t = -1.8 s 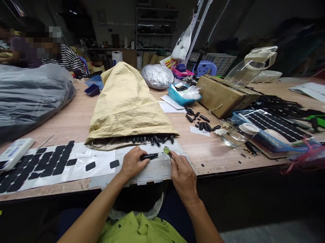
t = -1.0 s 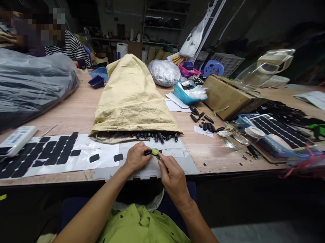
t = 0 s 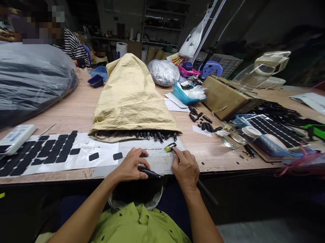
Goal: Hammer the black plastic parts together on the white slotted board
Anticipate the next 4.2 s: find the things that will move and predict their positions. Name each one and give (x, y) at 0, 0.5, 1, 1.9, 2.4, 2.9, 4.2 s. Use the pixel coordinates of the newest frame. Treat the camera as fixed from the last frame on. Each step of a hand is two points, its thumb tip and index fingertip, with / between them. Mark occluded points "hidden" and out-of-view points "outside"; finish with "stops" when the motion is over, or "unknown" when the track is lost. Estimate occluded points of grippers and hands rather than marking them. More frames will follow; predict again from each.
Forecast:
small mallet with yellow-green tip: (174, 151) (174, 151) (174, 151) (169, 153) (164, 153) (174, 151) (175, 152)
black plastic pen-shaped part: hidden hidden (135, 136) (153, 151) stops
left hand: (146, 178)/(150, 173) (142, 149)/(141, 145) (135, 139)/(133, 138) (151, 153)/(151, 149) (152, 154)/(152, 149) (150, 154)/(151, 151) (150, 154)/(150, 151)
right hand: (178, 155)/(174, 148) (177, 155)/(174, 148) (178, 155)/(174, 147) (171, 157)/(167, 149) (166, 155)/(161, 148) (177, 154)/(174, 147) (178, 156)/(175, 149)

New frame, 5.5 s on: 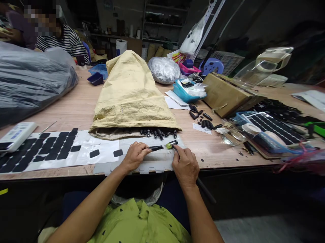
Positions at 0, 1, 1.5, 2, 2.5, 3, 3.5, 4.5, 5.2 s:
small mallet with yellow-green tip: (175, 149) (175, 149) (175, 148) (175, 148) (174, 149) (175, 151) (162, 151) (170, 151) (169, 151)
left hand: (150, 149)/(148, 154) (149, 193)/(149, 192) (175, 135)/(176, 132) (178, 132)/(180, 132) (145, 149)/(148, 142) (148, 150)/(148, 147) (149, 151)/(150, 149) (149, 151)/(149, 149) (142, 187)/(145, 182)
right hand: (178, 152)/(175, 146) (179, 152)/(175, 146) (178, 152)/(175, 146) (179, 152)/(175, 145) (178, 152)/(175, 146) (179, 154)/(175, 148) (165, 157)/(160, 148) (175, 155)/(170, 149) (174, 155)/(170, 149)

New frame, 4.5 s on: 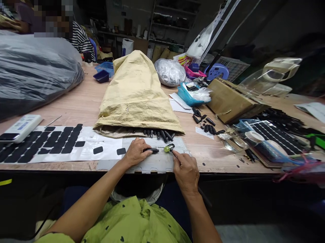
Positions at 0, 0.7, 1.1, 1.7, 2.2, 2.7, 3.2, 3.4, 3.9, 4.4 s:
small mallet with yellow-green tip: (173, 153) (172, 153) (172, 153) (172, 153) (172, 152) (174, 153) (167, 152) (164, 154) (164, 153) (168, 153)
black plastic pen-shaped part: hidden hidden hidden hidden (145, 146) (151, 150) (152, 150) (152, 150) (151, 150) (154, 153)
left hand: (152, 151)/(152, 150) (143, 186)/(147, 182) (147, 185)/(145, 179) (146, 129)/(146, 129) (142, 150)/(143, 144) (148, 152)/(149, 149) (151, 153)/(152, 149) (151, 153)/(152, 149) (150, 153)/(152, 149) (151, 147)/(146, 156)
right hand: (177, 157)/(173, 151) (176, 157)/(172, 151) (177, 157)/(172, 151) (177, 157)/(173, 150) (177, 158)/(173, 150) (178, 158)/(176, 155) (171, 160)/(166, 151) (170, 161)/(163, 152) (168, 159)/(163, 151) (173, 157)/(168, 151)

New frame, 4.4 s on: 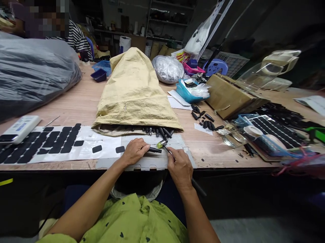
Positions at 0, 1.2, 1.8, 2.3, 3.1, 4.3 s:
small mallet with yellow-green tip: (167, 150) (167, 149) (167, 150) (171, 149) (153, 151) (167, 150)
left hand: (150, 145)/(145, 154) (136, 128)/(132, 130) (142, 152)/(144, 148) (147, 150)/(147, 147) (146, 151)/(147, 148) (140, 184)/(145, 178)
right hand: (172, 153)/(167, 148) (171, 154)/(167, 148) (171, 154)/(167, 148) (173, 154)/(170, 146) (159, 155)/(153, 148) (171, 154)/(168, 149)

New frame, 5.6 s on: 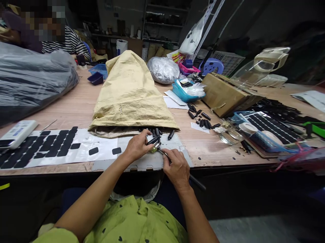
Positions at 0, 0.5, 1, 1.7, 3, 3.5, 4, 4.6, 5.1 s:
black plastic pen-shaped part: (153, 140) (146, 147) (147, 147) (146, 147) hidden hidden hidden hidden hidden
black plastic pen-shaped part: (171, 135) (171, 135) (171, 135) (171, 135) (171, 135) (170, 134) (174, 133) (148, 147) (148, 147)
left hand: (152, 145)/(152, 135) (143, 151)/(144, 148) (145, 150)/(147, 148) (145, 151)/(146, 147) (134, 185)/(136, 182) (170, 138)/(167, 136) (170, 137)/(169, 135) (146, 150)/(144, 147) (145, 151)/(145, 148)
right hand: (166, 155)/(162, 150) (171, 157)/(167, 149) (161, 155)/(156, 147) (165, 153)/(160, 146) (164, 157)/(159, 151) (164, 158)/(159, 151) (164, 157)/(159, 151) (171, 158)/(168, 149) (164, 156)/(161, 148)

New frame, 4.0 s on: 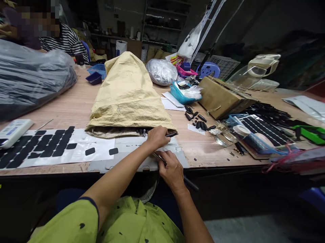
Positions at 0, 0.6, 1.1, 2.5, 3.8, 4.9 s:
small mallet with yellow-green tip: (159, 158) (165, 154) (159, 152) (161, 150) stops
black plastic pen-shaped part: (171, 134) (145, 148) (146, 149) (146, 149) hidden hidden
left hand: (167, 138)/(166, 136) (143, 151)/(141, 148) (142, 152)/(142, 149) (142, 152)/(143, 149) (141, 139)/(139, 137) (140, 150)/(140, 148)
right hand: (161, 159)/(156, 153) (168, 159)/(164, 151) (161, 157)/(158, 149) (165, 154)/(161, 147) stops

